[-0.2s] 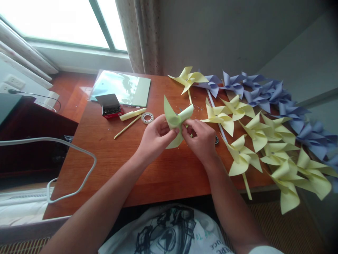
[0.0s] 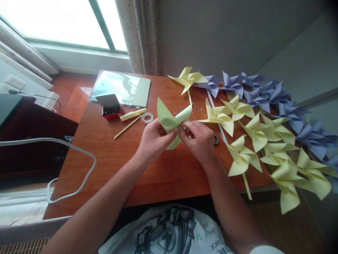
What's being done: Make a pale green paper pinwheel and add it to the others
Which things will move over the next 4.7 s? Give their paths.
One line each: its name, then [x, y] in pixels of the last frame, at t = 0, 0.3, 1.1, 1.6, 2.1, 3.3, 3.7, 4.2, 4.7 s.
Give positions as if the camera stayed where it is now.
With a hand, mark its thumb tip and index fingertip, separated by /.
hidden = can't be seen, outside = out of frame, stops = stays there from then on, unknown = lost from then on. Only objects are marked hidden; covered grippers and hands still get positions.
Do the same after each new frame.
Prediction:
pale green paper pinwheel: [176, 125] [176, 124] [175, 125] [179, 129] [180, 131] [179, 126] [169, 121] [174, 123] [176, 124]
small metal pin: hidden hidden [198, 120] hidden hidden hidden [188, 123] [178, 126] [178, 126]
left hand: [183, 133]/[176, 128] [184, 131]/[176, 128] [178, 129]/[172, 125] [181, 130]/[180, 127] [182, 132]/[180, 127] [180, 130]/[179, 126] [173, 122]/[168, 121] [178, 126]/[171, 124] [181, 128]/[173, 125]
right hand: [182, 126]/[181, 131] [182, 127]/[180, 130] [203, 121]/[199, 121] [185, 133]/[182, 130] [184, 135]/[182, 131] unknown

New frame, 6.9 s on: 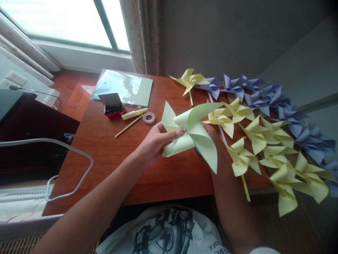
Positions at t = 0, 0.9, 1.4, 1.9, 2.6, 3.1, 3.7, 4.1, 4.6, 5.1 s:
pale green paper pinwheel: [185, 131] [187, 129] [186, 143] [183, 138] [179, 128] [178, 130] [190, 126] [194, 129] [221, 141] [224, 142]
thin yellow rolled paper stick: [129, 126] [129, 126] [129, 126] [129, 126] [129, 126] [129, 126] [133, 122] [136, 120] [138, 122] [157, 129]
small metal pin: [185, 131] [187, 129] [186, 143] [183, 139] hidden hidden hidden hidden hidden hidden
left hand: [185, 132]/[186, 126] [184, 134]/[185, 126] [181, 152]/[183, 142] [183, 141]/[181, 136] [186, 134]/[180, 135] [183, 135]/[178, 136] [149, 113]/[152, 115] [139, 122]/[138, 120] [138, 123]/[137, 123] [161, 128]/[158, 123]

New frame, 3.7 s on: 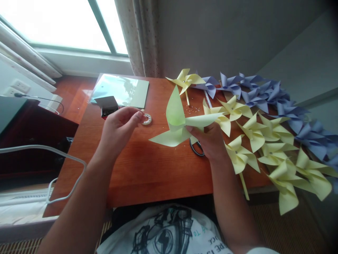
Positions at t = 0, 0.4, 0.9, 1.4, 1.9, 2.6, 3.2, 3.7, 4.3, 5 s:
pale green paper pinwheel: [184, 126] [188, 129] [213, 140] [215, 140] [210, 142] [199, 141] [180, 149] [175, 145] stops
thin yellow rolled paper stick: [130, 124] [133, 122] [135, 124] [151, 129] [179, 126] [172, 122] [178, 125] [177, 131] [176, 134] [177, 135]
left hand: [143, 115]/[147, 117] [135, 124]/[134, 121] [134, 125]/[134, 125] [155, 129]/[152, 124] [182, 133]/[182, 129] [175, 125]/[176, 134] [177, 132]/[180, 127] [178, 132]/[179, 134] [177, 134]/[178, 139] [177, 136]/[179, 138]
right hand: [184, 128]/[185, 124] [188, 131]/[190, 126] [211, 132]/[208, 131] [213, 131]/[210, 132] [210, 131]/[206, 136] [200, 132]/[198, 136] [189, 143]/[182, 143] [184, 142]/[179, 140] [187, 141]/[179, 144] [183, 141]/[179, 142]

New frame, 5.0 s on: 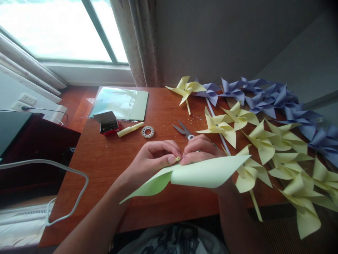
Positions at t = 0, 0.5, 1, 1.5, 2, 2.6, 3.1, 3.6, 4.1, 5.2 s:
pale green paper pinwheel: [176, 175] [175, 176] [176, 176] [175, 176] [175, 180] [176, 181] [177, 183] stops
thin yellow rolled paper stick: [178, 159] [178, 161] [178, 160] [177, 161] [176, 163] [176, 164] [175, 167] stops
left hand: [179, 160]/[181, 161] [178, 162]/[180, 163] [179, 160]/[180, 162] [180, 161]/[180, 164] [179, 165]/[178, 166] [178, 164]/[178, 166] [177, 168]/[177, 168] stops
right hand: [186, 168]/[181, 168] [183, 166]/[180, 168] [182, 167]/[180, 168] [182, 167]/[180, 169] [183, 168]/[179, 173] [182, 168]/[179, 173] [178, 172]/[178, 174] stops

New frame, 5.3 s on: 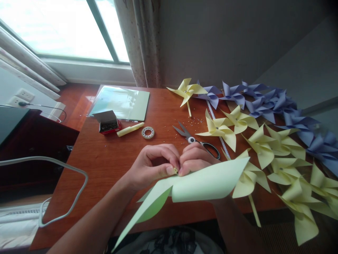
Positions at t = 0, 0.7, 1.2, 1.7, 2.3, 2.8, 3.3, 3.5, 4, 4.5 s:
pale green paper pinwheel: [176, 188] [176, 187] [177, 189] [178, 186] [178, 183] [176, 178] [175, 181] [176, 183] [176, 183] [177, 181]
thin yellow rolled paper stick: [175, 170] [176, 171] [177, 172] [179, 170] [179, 166] [179, 163] [180, 167] stops
left hand: [179, 172]/[179, 174] [180, 173]/[179, 176] [180, 173]/[180, 175] [180, 171]/[182, 174] [180, 169]/[183, 170] [181, 165]/[180, 167] [182, 168]/[179, 172] [183, 171]/[179, 173] [183, 171]/[178, 174] [184, 169]/[183, 172]
right hand: [182, 175]/[177, 179] [182, 175]/[178, 179] [184, 177]/[180, 179] [185, 176]/[180, 178] [185, 172]/[182, 175] [185, 167]/[181, 171] [182, 170]/[181, 175] [183, 171]/[181, 177] [184, 170]/[183, 178] [184, 171]/[184, 175]

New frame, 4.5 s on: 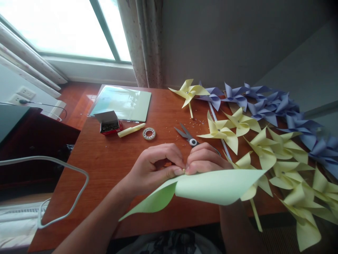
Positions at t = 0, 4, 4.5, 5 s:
pale green paper pinwheel: [180, 186] [172, 161] [158, 126] [153, 126]
thin yellow rolled paper stick: [184, 171] hidden [159, 156] [160, 155]
left hand: [187, 174]/[186, 176] [169, 168]/[175, 157] [162, 139]/[158, 128] [158, 135]/[159, 137]

